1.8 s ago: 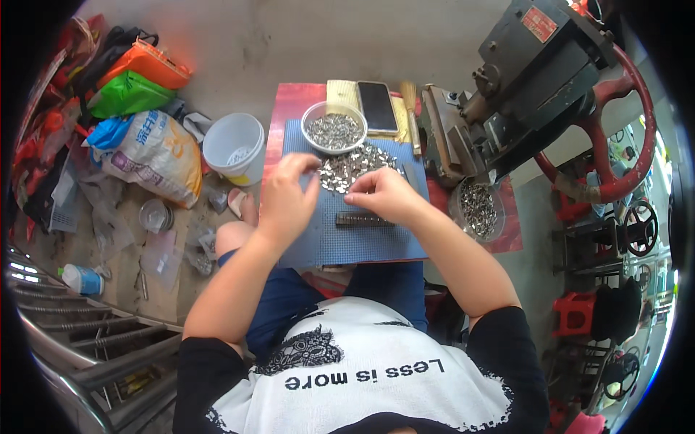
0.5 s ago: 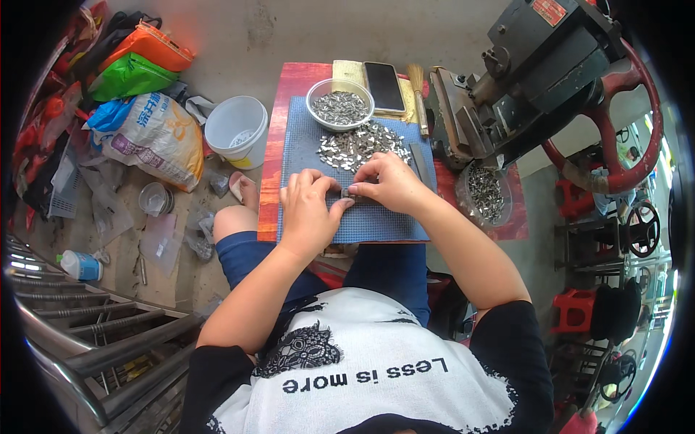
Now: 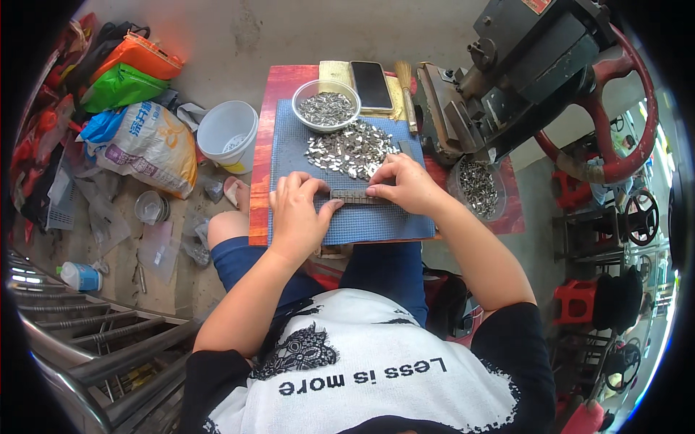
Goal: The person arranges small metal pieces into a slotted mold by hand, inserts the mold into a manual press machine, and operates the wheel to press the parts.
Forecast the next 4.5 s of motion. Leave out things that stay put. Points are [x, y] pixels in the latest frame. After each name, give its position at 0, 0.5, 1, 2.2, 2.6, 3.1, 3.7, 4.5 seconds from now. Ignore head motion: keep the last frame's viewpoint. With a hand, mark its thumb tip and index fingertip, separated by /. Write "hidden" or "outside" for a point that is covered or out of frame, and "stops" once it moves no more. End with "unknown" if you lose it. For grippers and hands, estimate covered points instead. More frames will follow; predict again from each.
dark slotted metal mold bar: [357, 196] [359, 196] [360, 198] [354, 200] [358, 205] [491, 110] [486, 119] [499, 117]
flat gray metal cover strip: [406, 152] [406, 152] [406, 152] [353, 194] [357, 197] [473, 109] hidden hidden
left hand: [336, 203]/[324, 193] [335, 204]/[323, 194] [334, 206]/[322, 194] [332, 196]/[329, 192] [335, 208]/[329, 197] [461, 165]/[440, 90] [465, 161]/[445, 88] [465, 161]/[436, 81]
right hand: [370, 194]/[372, 188] [379, 197]/[381, 193] [380, 187]/[385, 182] [374, 206]/[373, 190] [372, 209]/[371, 192] [474, 126]/[482, 125] [474, 124]/[471, 130] [540, 133]/[558, 134]

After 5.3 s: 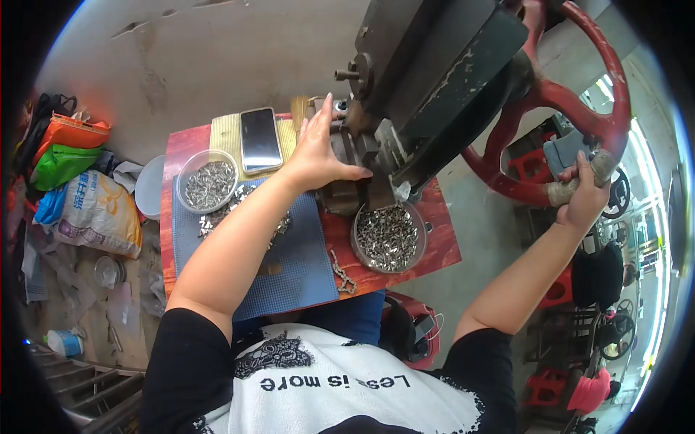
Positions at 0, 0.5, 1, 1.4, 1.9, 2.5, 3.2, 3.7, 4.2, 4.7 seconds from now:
dark slotted metal mold bar: [376, 165] [376, 165] [376, 165] [374, 167] [412, 217] [395, 221] [253, 277] [261, 275] [258, 275] [253, 276]
flat gray metal cover strip: hidden hidden hidden hidden [395, 214] [308, 231] [281, 239] stops
left hand: [364, 174]/[324, 95] [372, 204]/[322, 121] [371, 205]/[319, 125] [372, 207]/[321, 126] [391, 260]/[395, 178] [312, 241]/[299, 196] [242, 283]/[233, 267] [254, 248]/[253, 238] [246, 279]/[237, 263] [231, 287]/[217, 264]
right hand: [574, 152]/[581, 154] [548, 170]/[552, 171] [484, 184]/[481, 186] [379, 161]/[382, 164] [407, 224]/[407, 220] [379, 231]/[375, 231] [290, 231]/[294, 226] [294, 242]/[296, 233] [286, 275]/[285, 268] [257, 240]/[257, 223]

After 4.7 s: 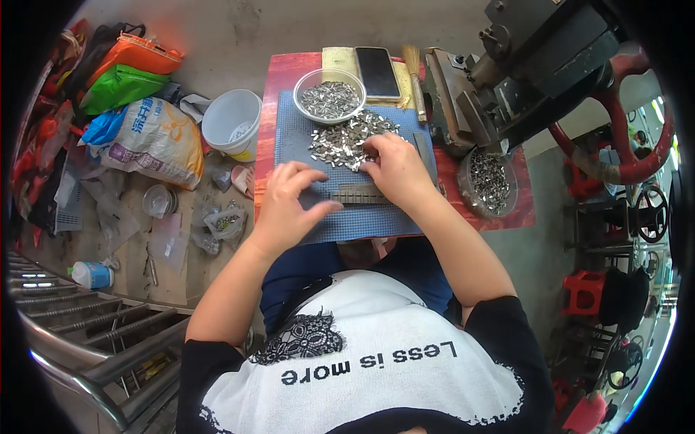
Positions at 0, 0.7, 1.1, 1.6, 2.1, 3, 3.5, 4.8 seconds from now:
left hand: [335, 206]/[323, 180] [311, 159]/[308, 155] [322, 179]/[319, 171] [333, 197]/[331, 190] [362, 176]/[366, 168] [346, 176]/[343, 169] [339, 198]/[337, 189] [342, 181]/[338, 175]
right hand: [365, 165]/[368, 147] [361, 157]/[362, 148] [332, 163]/[331, 156] [388, 197]/[385, 186] [397, 177]/[398, 168] [377, 199]/[377, 193] [363, 175]/[365, 167] [370, 171]/[370, 162]

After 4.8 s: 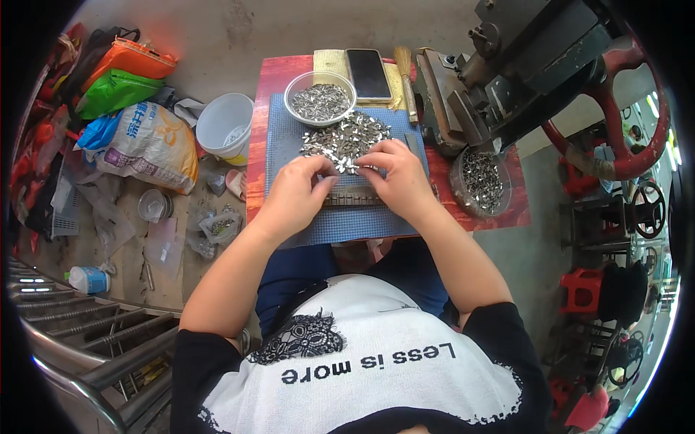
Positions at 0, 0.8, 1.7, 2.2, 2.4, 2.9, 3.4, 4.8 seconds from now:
left hand: [334, 182]/[330, 177] [340, 174]/[339, 168] [329, 209]/[325, 189] [306, 120]/[300, 100] [323, 116]/[321, 102] [331, 112]/[329, 104] [323, 108]/[326, 102] [323, 103]/[325, 92]
right hand: [362, 172]/[362, 163] [359, 188]/[362, 181] [379, 208]/[383, 191] [379, 207]/[383, 191] [382, 207]/[385, 190] [346, 103]/[353, 102] [321, 99]/[328, 106] [320, 94]/[330, 99]

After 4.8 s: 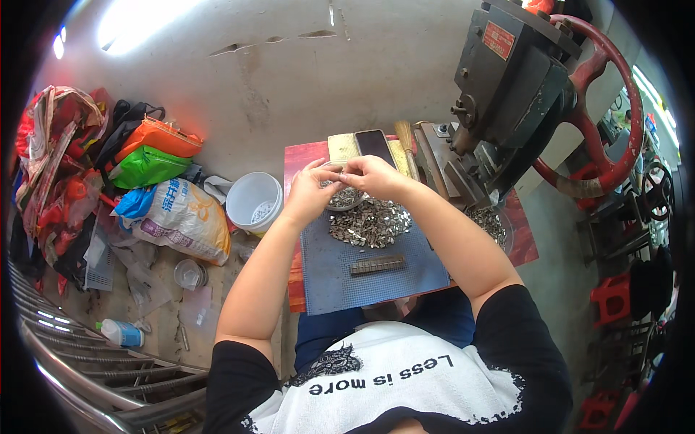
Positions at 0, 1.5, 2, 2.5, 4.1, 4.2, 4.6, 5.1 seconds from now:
left hand: [343, 186]/[343, 177] [311, 204]/[315, 196] [316, 216]/[317, 208] [317, 228]/[318, 221] unknown
right hand: [339, 179]/[348, 181] [323, 202]/[325, 199] [324, 217]/[328, 215] [324, 230]/[326, 226] [375, 203]/[374, 206] [385, 205]/[386, 208] [376, 211]/[378, 216] [368, 246]/[374, 240]

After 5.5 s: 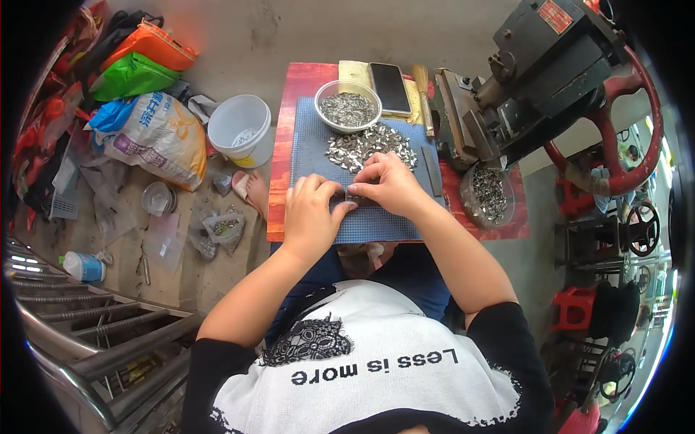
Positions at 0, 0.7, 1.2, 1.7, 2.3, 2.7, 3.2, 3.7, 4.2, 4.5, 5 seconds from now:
dark slotted metal mold bar: [359, 199] [359, 197] [357, 197] [363, 198] [364, 197] [370, 198] [372, 198] [372, 200] [372, 209] [369, 209] [379, 203]
left hand: [353, 207]/[339, 194] [353, 205]/[343, 196] [353, 205]/[343, 196] [351, 204]/[342, 195] [351, 203]/[342, 196] [351, 204]/[342, 196] [351, 203]/[341, 196] [350, 206]/[341, 198] [356, 220]/[346, 211] [358, 222]/[348, 212] [358, 211]/[349, 202]
right hand: [351, 192]/[357, 184] [363, 195]/[365, 187] [354, 194]/[362, 186] [377, 193]/[379, 187] [375, 194]/[378, 188] [389, 196]/[392, 191] [392, 198]/[396, 191] [396, 176]/[401, 174] [369, 188]/[375, 180] [370, 186]/[375, 181] [359, 114]/[363, 108]

